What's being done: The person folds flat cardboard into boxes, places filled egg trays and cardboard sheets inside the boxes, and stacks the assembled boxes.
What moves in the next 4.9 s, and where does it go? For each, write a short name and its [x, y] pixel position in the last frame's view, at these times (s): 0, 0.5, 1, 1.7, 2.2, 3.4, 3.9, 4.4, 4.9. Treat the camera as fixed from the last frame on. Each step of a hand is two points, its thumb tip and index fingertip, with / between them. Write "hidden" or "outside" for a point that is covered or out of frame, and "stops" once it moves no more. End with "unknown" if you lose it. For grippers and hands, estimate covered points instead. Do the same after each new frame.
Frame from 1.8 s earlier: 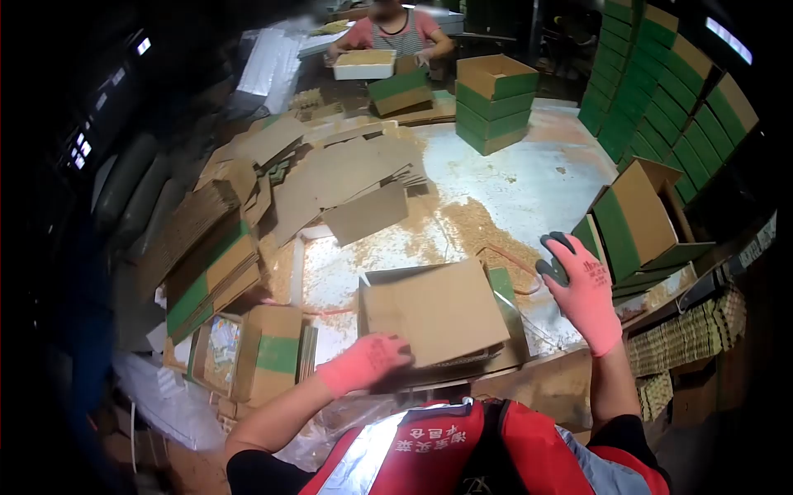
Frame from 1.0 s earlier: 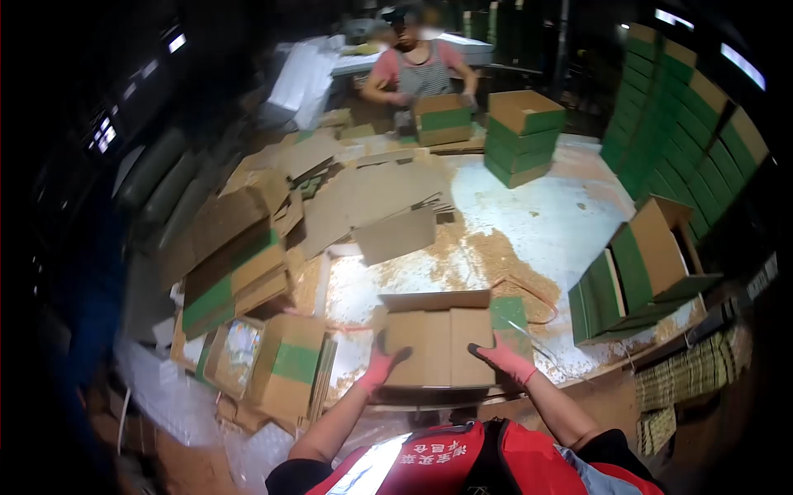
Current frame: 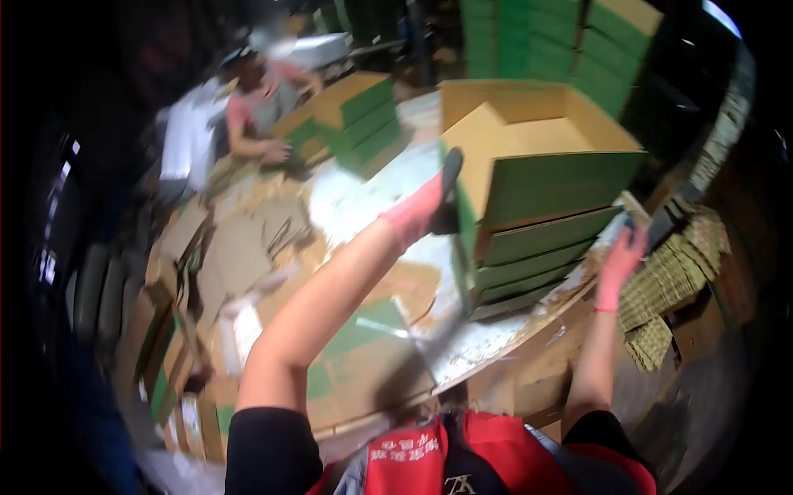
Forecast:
green and brown cardboard box: [359, 365] [359, 365] [339, 347] [319, 345] [326, 355] [327, 369] [309, 370] [318, 374] [323, 366]
white foam egg tray filled with husks: hidden hidden hidden hidden hidden hidden [291, 274] [294, 264] [326, 349]
left hand: [459, 152]/[471, 181] [291, 404]/[283, 401] [246, 385]/[234, 360] [253, 439]/[241, 426] [287, 391]/[273, 368] [253, 392]/[247, 381] [241, 380]/[240, 367] [251, 389]/[248, 374] [250, 346]/[262, 339]
right hand: [626, 228]/[633, 218] [397, 405]/[376, 376] [301, 371]/[279, 340] [274, 329]/[269, 317] [258, 363]/[244, 340] [257, 381]/[246, 370] [282, 258]/[299, 261] [293, 239]/[296, 242] [324, 325]/[331, 312]

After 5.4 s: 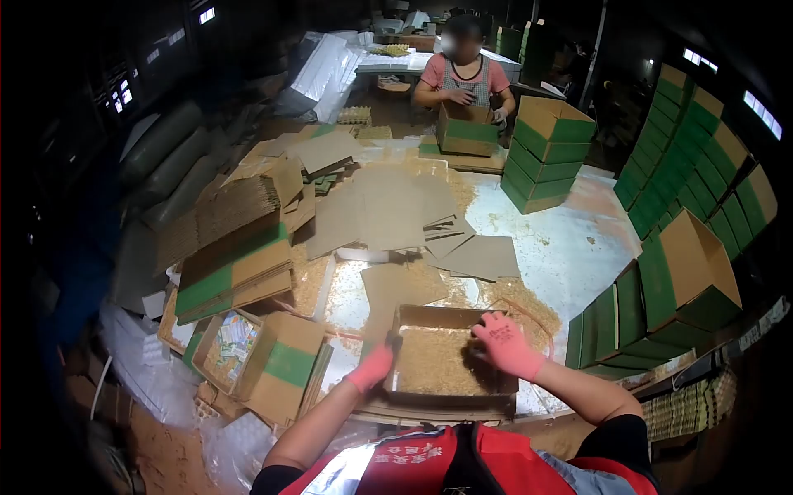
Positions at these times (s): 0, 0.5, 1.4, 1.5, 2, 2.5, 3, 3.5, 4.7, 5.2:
green and brown cardboard box: [450, 359] [451, 361] [452, 363] [452, 363] [452, 363] [452, 363] [440, 357] [601, 223] [711, 251] [711, 251]
green and brown cardboard box: [373, 362] [373, 362] [373, 362] [373, 362] [373, 362] [373, 362] [373, 362] [373, 362] hidden [468, 348]
brown cardboard sheet: [481, 257] [473, 254] [428, 319] [431, 337] [447, 371] [459, 365] [435, 358] hidden hidden hidden
small printed card: hidden hidden hidden hidden [213, 333] [462, 366] [435, 370] hidden hidden hidden
left hand: [393, 342]/[392, 339] [392, 353]/[385, 346] [232, 331]/[226, 333] [230, 332]/[226, 335] [208, 327]/[199, 327] [438, 376]/[450, 356] [397, 355]/[405, 349] [582, 240]/[597, 249] unknown
right hand: [474, 352]/[481, 335] [481, 277]/[485, 247] [486, 330]/[468, 315] [477, 351]/[459, 338] [471, 406]/[460, 382] [513, 347]/[510, 326] [476, 360]/[491, 345] [736, 324]/[740, 318] unknown

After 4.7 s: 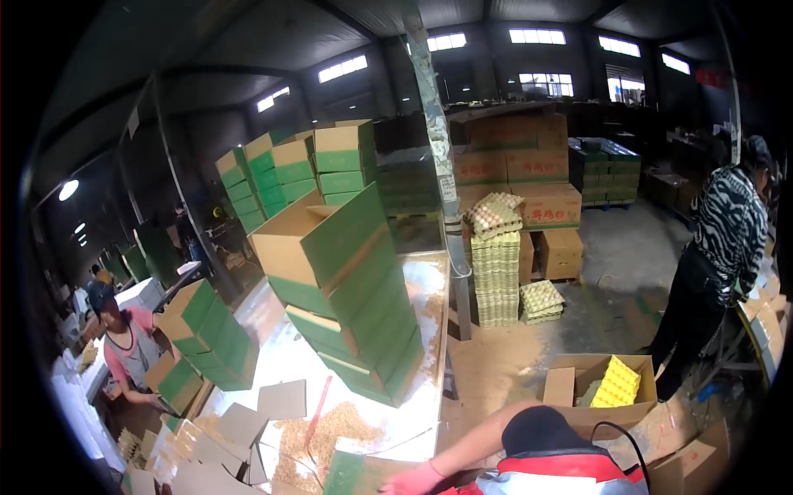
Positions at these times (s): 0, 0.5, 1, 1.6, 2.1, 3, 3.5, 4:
green and brown cardboard box: hidden [353, 483] outside outside outside outside outside outside

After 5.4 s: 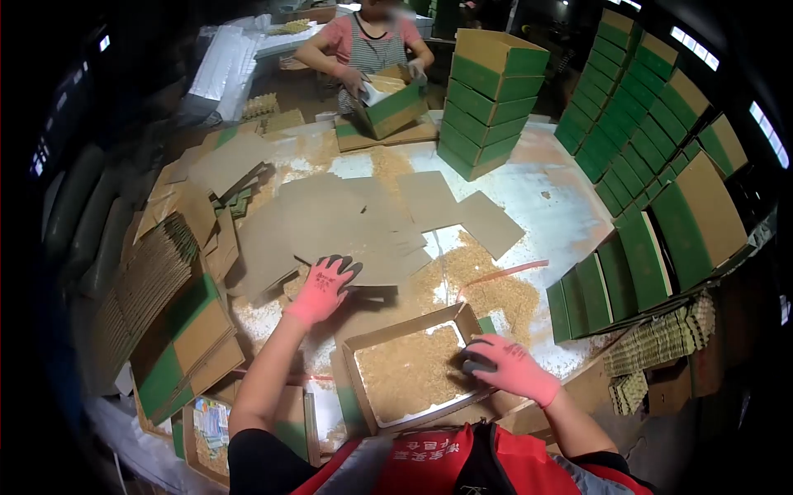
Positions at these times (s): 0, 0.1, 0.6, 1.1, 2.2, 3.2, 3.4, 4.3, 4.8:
green and brown cardboard box: [415, 369] [422, 373] [429, 378] [429, 378] [692, 165] [719, 182] stops
green and brown cardboard box: [347, 396] [347, 396] [347, 396] [347, 396] [347, 396] [449, 396] [436, 405] [452, 448] [436, 438]
brown cardboard sheet: [353, 266] [348, 266] [434, 370] [417, 378] hidden hidden hidden hidden hidden
left hand: [343, 294]/[351, 271] [329, 297]/[339, 272] [399, 390]/[396, 384] [376, 409]/[370, 383] [677, 233]/[671, 224] [367, 405]/[341, 398] [365, 425]/[331, 421] [440, 458]/[442, 456] [409, 398]/[399, 375]
right hand: [473, 372]/[470, 352] [488, 353]/[485, 331] [470, 381]/[462, 372] [455, 377]/[444, 371] [758, 287]/[765, 280] [491, 407]/[504, 372] [484, 425]/[494, 381] [433, 350]/[404, 339] [463, 389]/[441, 377]

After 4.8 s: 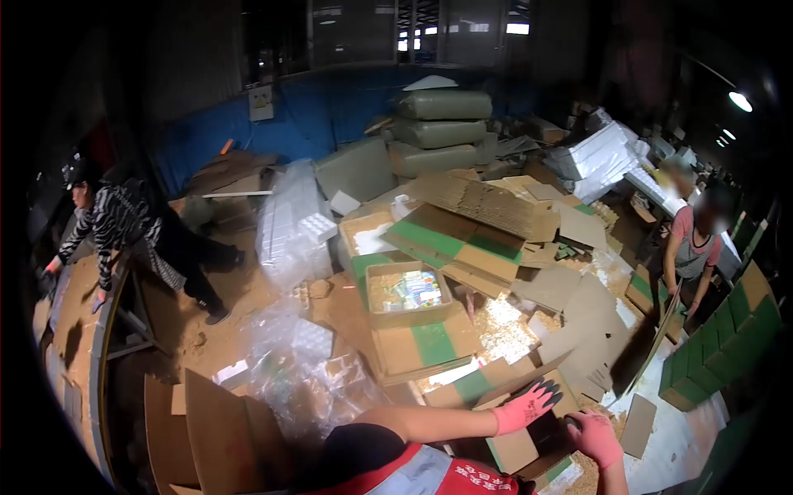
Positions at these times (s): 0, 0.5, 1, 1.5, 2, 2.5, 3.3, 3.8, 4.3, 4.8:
green and brown cardboard box: [539, 427] [534, 424] [538, 403] [523, 414] [526, 409] [534, 401] [529, 419] stops
white foam egg tray filled with husks: hidden [544, 324] [544, 324] [544, 324] [552, 332] [567, 318] [534, 414] [527, 419] stops
brown cardboard sheet: hidden hidden hidden [548, 366] [548, 366] [548, 366] [548, 366] [548, 366] [547, 363] [615, 329]
left hand: [536, 413]/[551, 397] [529, 430]/[543, 394] [475, 413]/[476, 411] [492, 383]/[498, 366] [490, 382]/[496, 369] [497, 378]/[499, 365] [529, 368]/[530, 371] [519, 378]/[518, 359] [493, 344]/[491, 329] [409, 290]/[408, 280]
right hand: [569, 434]/[573, 415] [569, 406]/[593, 396] [535, 426]/[541, 404] [561, 351]/[558, 344] [559, 352]/[574, 351] [587, 321]/[588, 327] [576, 418]/[578, 412] [540, 443]/[544, 427] [549, 373]/[563, 352] [618, 361]/[620, 350]

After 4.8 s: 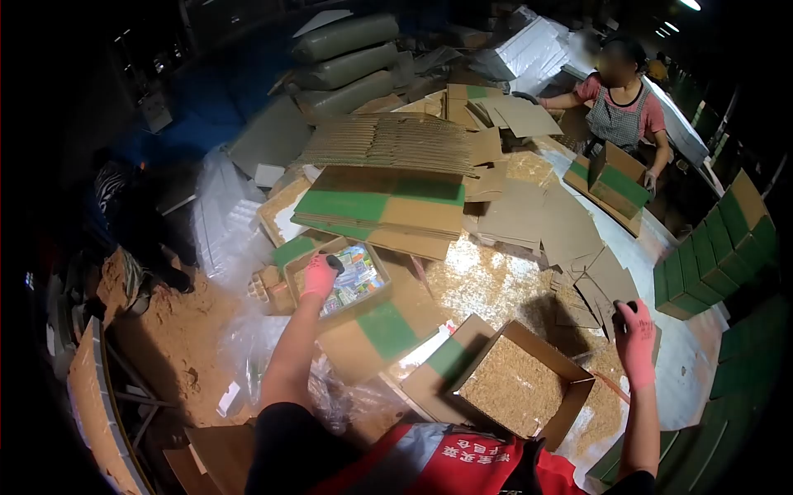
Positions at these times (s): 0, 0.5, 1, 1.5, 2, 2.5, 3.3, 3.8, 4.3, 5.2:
green and brown cardboard box: [687, 465] [687, 465] [687, 465] [687, 465] [687, 465] [687, 465] [668, 479] outside hidden hidden
green and brown cardboard box: [523, 386] [523, 386] [523, 386] [514, 385] [680, 415] hidden hidden hidden hidden hidden
green and brown cardboard box: [662, 463] [662, 463] [662, 463] [662, 463] [662, 463] [662, 463] [639, 476] outside hidden hidden
green and brown cardboard box: [637, 461] [637, 461] [637, 461] [637, 461] [637, 461] [637, 461] [612, 473] [611, 494] outside hidden
green and brown cardboard box: [611, 459] [611, 459] [611, 459] [611, 459] [611, 459] [611, 459] [587, 469] [588, 489] outside hidden
brown cardboard sheet: [607, 291] [524, 391] [536, 404] [514, 376] hidden hidden hidden hidden hidden hidden
small printed card: [337, 264] [338, 265] [515, 383] [501, 394] hidden hidden hidden hidden hidden hidden
left hand: [341, 274]/[336, 261] [339, 269]/[334, 257] [499, 371]/[510, 366] [490, 376]/[489, 353] [660, 401]/[664, 393] unknown
right hand: [615, 323]/[616, 310] [511, 428]/[515, 405] [558, 412]/[570, 395] [533, 409]/[547, 405] unknown

